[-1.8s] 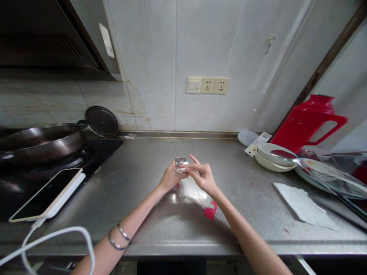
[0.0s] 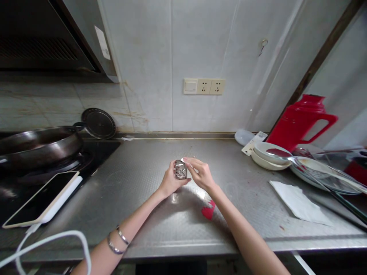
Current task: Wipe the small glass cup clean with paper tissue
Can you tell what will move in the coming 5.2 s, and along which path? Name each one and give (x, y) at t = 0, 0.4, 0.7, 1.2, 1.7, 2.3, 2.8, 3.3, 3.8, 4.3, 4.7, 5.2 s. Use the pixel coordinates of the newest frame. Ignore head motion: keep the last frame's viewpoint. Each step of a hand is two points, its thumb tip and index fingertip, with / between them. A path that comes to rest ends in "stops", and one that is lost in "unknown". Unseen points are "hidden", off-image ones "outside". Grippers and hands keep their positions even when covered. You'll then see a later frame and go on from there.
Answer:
small glass cup: (181, 170) (181, 169) (183, 174) (182, 172) (180, 170) (180, 168) (185, 173) (180, 167) (180, 167) (175, 164) (181, 169) (183, 169)
small folded white tissue: (183, 160) (189, 160) (180, 164) (186, 159) (178, 163) (184, 159) (187, 157) (175, 171) (182, 161) (181, 165) (186, 159) (188, 158)
left hand: (190, 179)/(180, 162) (191, 179)/(180, 162) (191, 183)/(184, 163) (192, 180)/(182, 164) (189, 176)/(182, 163) (189, 176)/(181, 165) (193, 182)/(185, 169) (187, 176)/(181, 167) (190, 174)/(182, 166) (185, 169)/(178, 164) (191, 177)/(181, 162) (192, 184)/(181, 156)
right hand: (188, 165)/(181, 162) (192, 160)/(186, 162) (185, 167)/(178, 166) (189, 161)/(183, 160) (185, 171)/(176, 166) (189, 168)/(180, 161) (194, 164)/(184, 157) (183, 177)/(172, 174) (189, 166)/(181, 162) (187, 170)/(179, 167) (188, 158)/(183, 160) (182, 168)/(181, 159)

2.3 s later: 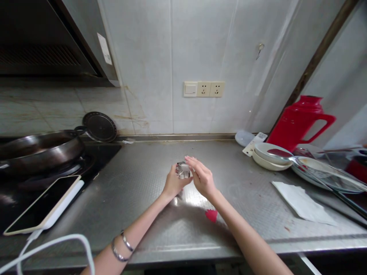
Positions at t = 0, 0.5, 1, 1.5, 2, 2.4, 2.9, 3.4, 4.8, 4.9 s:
small folded white tissue: (187, 160) (190, 158) (178, 173) (185, 163) (184, 167) (188, 161) (191, 160) (193, 161) (181, 165) (182, 165)
left hand: (192, 178)/(183, 167) (196, 184)/(187, 171) (190, 178)/(184, 169) (193, 176)/(184, 168) (189, 171)/(181, 166) (195, 179)/(183, 164) (195, 186)/(183, 158) (195, 184)/(184, 160) (192, 181)/(184, 163) (192, 180)/(183, 163)
right hand: (192, 169)/(183, 163) (197, 166)/(188, 158) (186, 179)/(175, 176) (193, 168)/(184, 164) (191, 172)/(183, 169) (191, 160)/(186, 161) (185, 170)/(184, 161) (191, 160)/(188, 167) (189, 171)/(180, 167) (189, 172)/(180, 168)

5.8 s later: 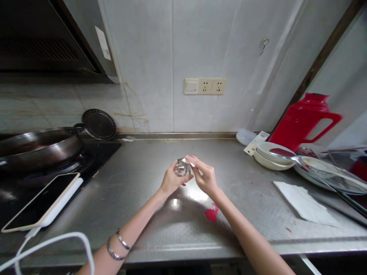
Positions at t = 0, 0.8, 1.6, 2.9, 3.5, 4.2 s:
left hand: (194, 176)/(186, 164) (194, 177)/(184, 159) (194, 181)/(182, 157) (194, 186)/(187, 162) (195, 183)/(184, 161) (193, 175)/(185, 163)
right hand: (194, 166)/(184, 161) (188, 164)/(183, 157) (192, 157)/(188, 165) (189, 165)/(184, 165) (192, 162)/(186, 162) (194, 168)/(185, 165)

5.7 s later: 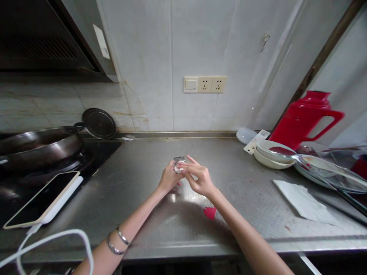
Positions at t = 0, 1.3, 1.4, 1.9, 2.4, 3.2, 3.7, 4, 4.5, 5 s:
small glass cup: (179, 164) (179, 164) (179, 164) (180, 166) (184, 168) (183, 170) (185, 171) stops
small folded white tissue: (179, 169) (182, 162) (186, 158) (184, 156) (189, 156) (188, 157) (191, 155) (189, 158) (185, 162) (188, 158)
left hand: (188, 172)/(183, 165) (189, 170)/(181, 162) (190, 171)/(181, 162) (192, 173)/(183, 162) (192, 185)/(180, 152) (193, 180)/(182, 159) (194, 182)/(184, 160) (194, 181)/(183, 160) (195, 187)/(187, 164) (195, 183)/(186, 162)
right hand: (185, 172)/(175, 171) (189, 168)/(180, 165) (191, 163)/(184, 160) (182, 167)/(181, 155) (188, 158)/(183, 160) (190, 160)/(184, 161) (193, 157)/(187, 159) (191, 161)/(185, 161) (188, 164)/(182, 169) (190, 160)/(184, 162)

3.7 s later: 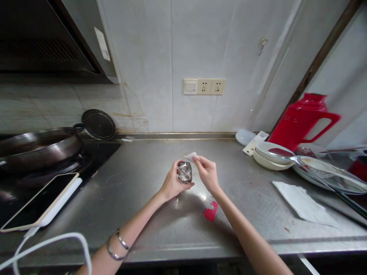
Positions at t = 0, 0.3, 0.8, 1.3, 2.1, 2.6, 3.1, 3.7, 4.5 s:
small glass cup: (185, 173) (183, 172) (186, 175) (185, 173) (183, 172) (183, 172) (179, 170) stops
small folded white tissue: (190, 157) (189, 159) (185, 164) (187, 160) (186, 161) (189, 160) (177, 174) (184, 164) (185, 159)
left hand: (193, 183)/(183, 162) (194, 182)/(183, 162) (195, 188)/(187, 165) (195, 185)/(185, 164) (194, 183)/(184, 163) (193, 181)/(184, 164) (188, 178)/(181, 166) (190, 174)/(181, 164) (192, 178)/(182, 162)
right hand: (193, 159)/(187, 160) (191, 162)/(185, 163) (188, 165)/(182, 170) (190, 162)/(184, 163) (188, 164)/(182, 164) (190, 164)/(183, 163) (183, 178)/(172, 173) (189, 164)/(182, 164) (184, 165)/(180, 163)

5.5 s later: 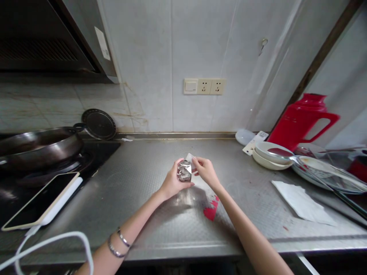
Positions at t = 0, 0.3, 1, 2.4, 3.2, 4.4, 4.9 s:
small folded white tissue: (189, 158) (187, 158) (189, 157) (187, 161) (186, 161) (184, 166) (185, 162)
left hand: (194, 185)/(184, 159) (194, 185)/(183, 160) (194, 186)/(185, 163) (193, 182)/(182, 160) (193, 177)/(183, 161) (196, 184)/(189, 165) (194, 181)/(186, 163)
right hand: (192, 158)/(191, 166) (192, 160)/(187, 161) (193, 160)/(190, 167) (190, 162)/(183, 165) (191, 164)/(183, 163) stops

